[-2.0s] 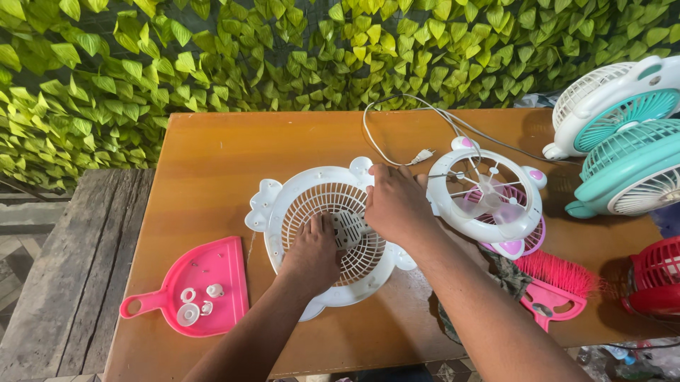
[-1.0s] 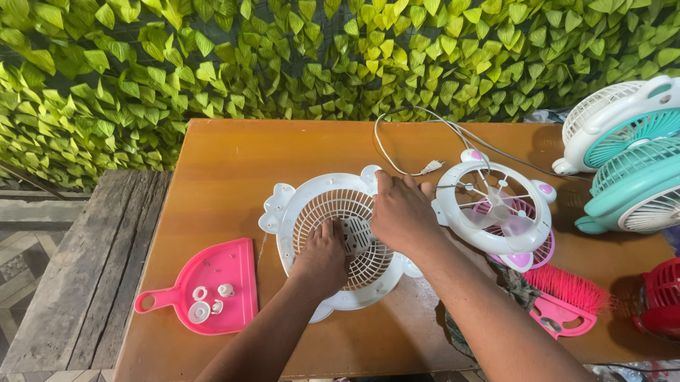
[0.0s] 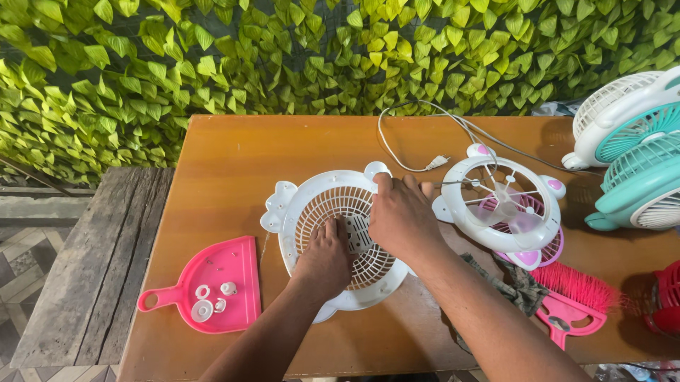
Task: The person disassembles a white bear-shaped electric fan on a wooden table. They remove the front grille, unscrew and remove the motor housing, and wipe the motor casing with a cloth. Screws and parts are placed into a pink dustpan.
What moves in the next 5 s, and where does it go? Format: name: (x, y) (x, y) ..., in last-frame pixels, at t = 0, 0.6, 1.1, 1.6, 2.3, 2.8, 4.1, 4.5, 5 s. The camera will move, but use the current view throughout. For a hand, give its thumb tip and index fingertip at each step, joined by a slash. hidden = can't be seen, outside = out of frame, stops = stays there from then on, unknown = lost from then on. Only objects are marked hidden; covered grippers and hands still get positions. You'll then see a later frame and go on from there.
yellow-handled screwdriver: hidden hidden hidden hidden (400, 192) (405, 233) (327, 255) hidden hidden
left hand: (353, 256)/(335, 219) (355, 255)/(335, 218) (356, 254)/(335, 217) (354, 257)/(333, 218) (335, 257)/(321, 225) (305, 259)/(303, 286) (306, 268)/(316, 277) stops
right hand: (375, 200)/(379, 181) (371, 199)/(376, 183) (365, 199)/(382, 193) (370, 200)/(388, 197) (393, 192)/(397, 181) (399, 228)/(399, 230) (331, 258)/(334, 256) (324, 247)/(321, 230) (313, 252)/(321, 242)

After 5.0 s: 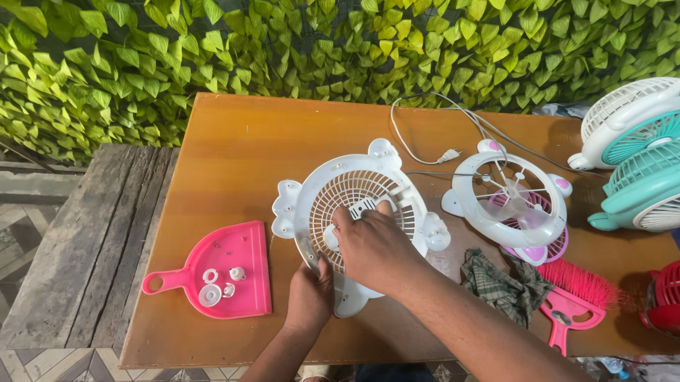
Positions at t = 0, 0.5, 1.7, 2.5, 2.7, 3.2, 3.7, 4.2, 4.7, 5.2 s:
right hand: (337, 239)/(345, 229) (333, 242)/(338, 228) (341, 239)/(339, 215) (344, 240)/(352, 224) (350, 232)/(352, 224) (352, 222)/(356, 219) (350, 229)/(351, 223) (333, 236)/(335, 227) (334, 229)/(340, 219) (342, 228)/(333, 204)

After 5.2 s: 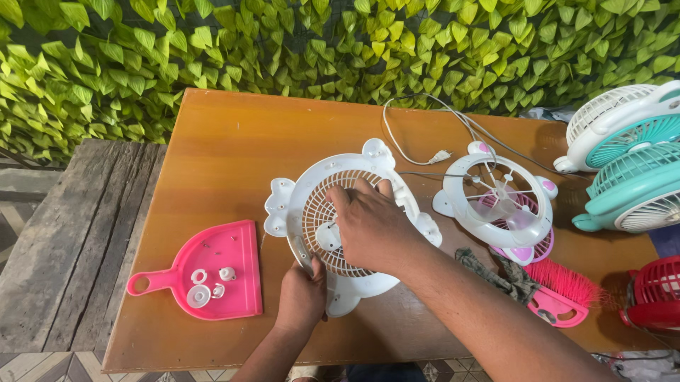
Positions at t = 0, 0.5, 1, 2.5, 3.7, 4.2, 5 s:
yellow-handled screwdriver: hidden hidden hidden hidden (410, 211) (411, 230) (393, 233)
left hand: (319, 254)/(323, 269) (320, 253)/(324, 270) (321, 253)/(327, 270) (323, 251)/(327, 265) (321, 231)/(308, 235) (316, 243)/(315, 246) (317, 248)/(315, 251)
right hand: (340, 222)/(331, 198) (336, 218)/(340, 208) (331, 223)/(336, 187) (339, 221)/(342, 189) (399, 209)/(410, 209) (398, 229)/(409, 226) (385, 236)/(396, 227)

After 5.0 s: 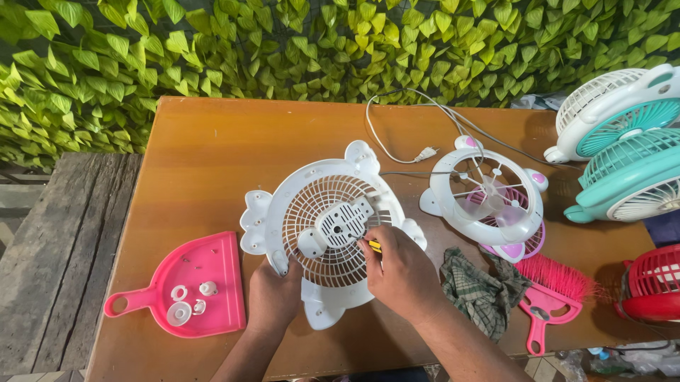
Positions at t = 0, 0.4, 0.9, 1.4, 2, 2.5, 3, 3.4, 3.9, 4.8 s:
right hand: (361, 246)/(371, 237) (354, 229)/(361, 210) (354, 222)/(356, 207) (354, 218)/(357, 205) (347, 217)/(358, 205) (354, 217)/(353, 192) (359, 227)/(366, 194) (356, 231)/(360, 206) (367, 240)/(364, 213) (362, 256)/(368, 228)

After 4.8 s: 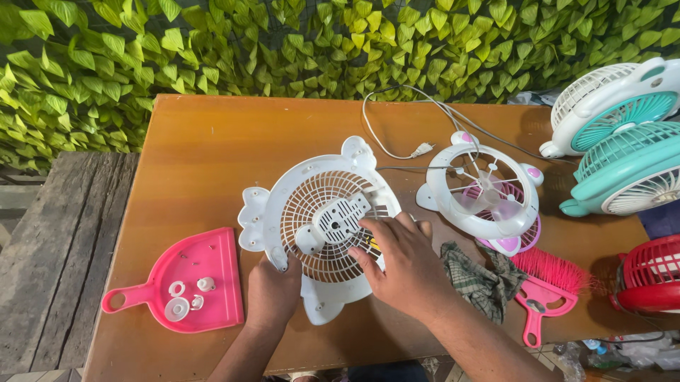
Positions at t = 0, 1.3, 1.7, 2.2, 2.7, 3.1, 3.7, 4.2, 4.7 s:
yellow-handled screwdriver: (372, 244) (363, 231) (357, 206) (364, 200) (371, 193) (377, 187) (357, 194) hidden hidden
left hand: (293, 256)/(291, 260) (293, 256)/(292, 263) (292, 245)/(249, 236) (337, 247)/(303, 195) (342, 242)/(309, 199) (342, 244)/(313, 206) (337, 245)/(311, 215) (338, 245)/(308, 212) (339, 244)/(309, 207)
right hand: (359, 250)/(364, 223) (359, 240)/(358, 210) (352, 211)/(359, 193) (349, 213)/(352, 193) (345, 215)/(353, 198) (369, 183)/(377, 181) (345, 195)/(353, 192) (335, 189)/(344, 189) (333, 186)/(339, 187)

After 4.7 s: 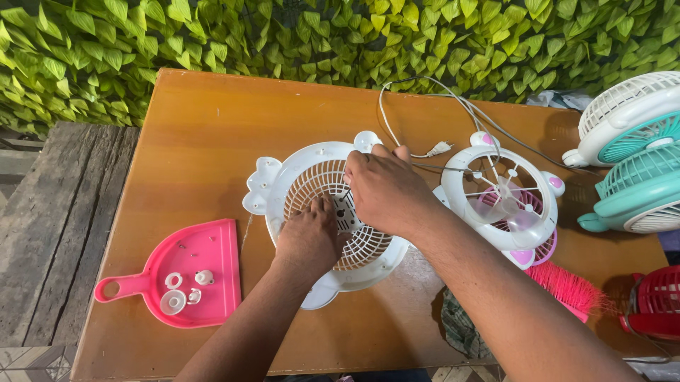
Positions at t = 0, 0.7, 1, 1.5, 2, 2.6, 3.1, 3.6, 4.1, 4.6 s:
yellow-handled screwdriver: hidden (365, 182) (389, 215) (379, 216) (352, 206) (355, 206) hidden hidden hidden hidden
left hand: (350, 239)/(323, 197) (348, 242)/(323, 210) (348, 242)/(324, 205) (347, 241)/(321, 202) (347, 241)/(323, 202) (348, 241)/(323, 202) (349, 242)/(325, 207) (346, 242)/(324, 208) (344, 239)/(320, 211) (338, 194)/(344, 190)
right hand: (352, 180)/(358, 180) (353, 184)/(358, 177) (378, 214)/(384, 209) (369, 217)/(373, 211) (355, 211)/(361, 207) (358, 210)/(367, 214) (351, 208)/(364, 213) (362, 202)/(360, 199) (345, 186)/(351, 184) (336, 175)/(346, 165)

